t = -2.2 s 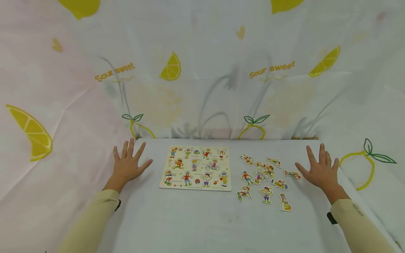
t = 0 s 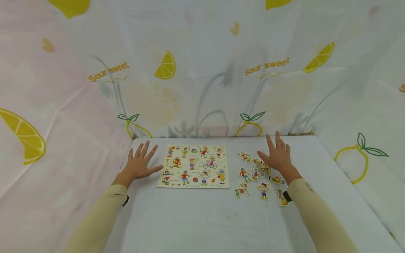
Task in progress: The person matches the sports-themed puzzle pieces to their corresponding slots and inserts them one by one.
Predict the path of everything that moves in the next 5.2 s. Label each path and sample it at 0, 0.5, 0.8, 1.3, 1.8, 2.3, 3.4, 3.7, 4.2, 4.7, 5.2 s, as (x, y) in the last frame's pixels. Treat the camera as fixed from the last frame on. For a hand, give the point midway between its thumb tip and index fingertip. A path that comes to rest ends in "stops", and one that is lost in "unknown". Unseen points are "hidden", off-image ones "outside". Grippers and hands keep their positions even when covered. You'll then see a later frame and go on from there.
red-shirted ball player puzzle piece: (245, 157) (245, 157) (245, 157) (245, 157) (245, 157) (245, 157) (242, 155) (241, 155) (238, 156) (234, 157) (226, 157)
left hand: (155, 156) (162, 171) (162, 172) stops
right hand: (260, 143) (252, 145) (247, 146) (243, 148) (238, 152) (239, 156) (240, 158) (239, 158) (237, 156) (232, 155) (224, 154)

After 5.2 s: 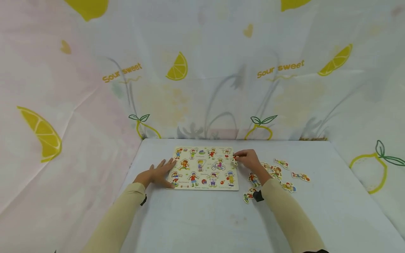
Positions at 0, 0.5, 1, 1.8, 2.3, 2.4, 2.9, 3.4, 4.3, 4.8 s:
red-shirted ball player puzzle piece: (235, 160) (225, 156) (220, 154) (212, 155) stops
right hand: (232, 157) (222, 155) (216, 151) (210, 154) stops

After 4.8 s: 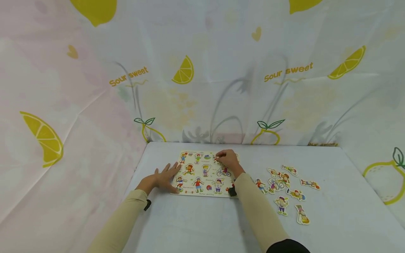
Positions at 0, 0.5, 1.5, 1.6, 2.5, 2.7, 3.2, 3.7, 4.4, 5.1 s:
right hand: (213, 158) (212, 158) (211, 148) (211, 149) (216, 158) (220, 159) (229, 164) (232, 174) (238, 187) (244, 200)

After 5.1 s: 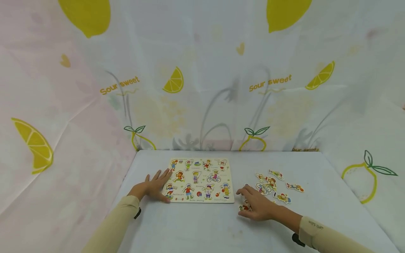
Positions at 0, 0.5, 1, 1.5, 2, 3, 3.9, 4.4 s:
skateboarder puzzle piece: (244, 207) (244, 208) (246, 208) (243, 197) (236, 185) (233, 185) (227, 184) (222, 186)
right hand: (234, 204) (238, 210) (242, 207) (242, 198) (234, 185) (232, 185) (228, 182) (221, 185)

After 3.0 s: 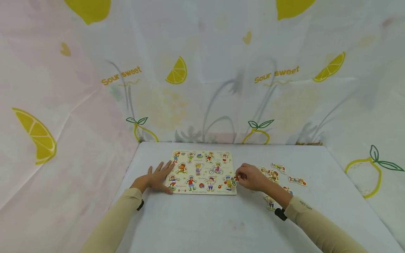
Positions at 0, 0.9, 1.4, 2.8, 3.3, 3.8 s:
skateboarder puzzle piece: (237, 179) (231, 178) (226, 181) (235, 169) (231, 173) (226, 176)
right hand: (234, 179) (230, 176) (223, 179) (233, 168) (229, 171) (223, 173)

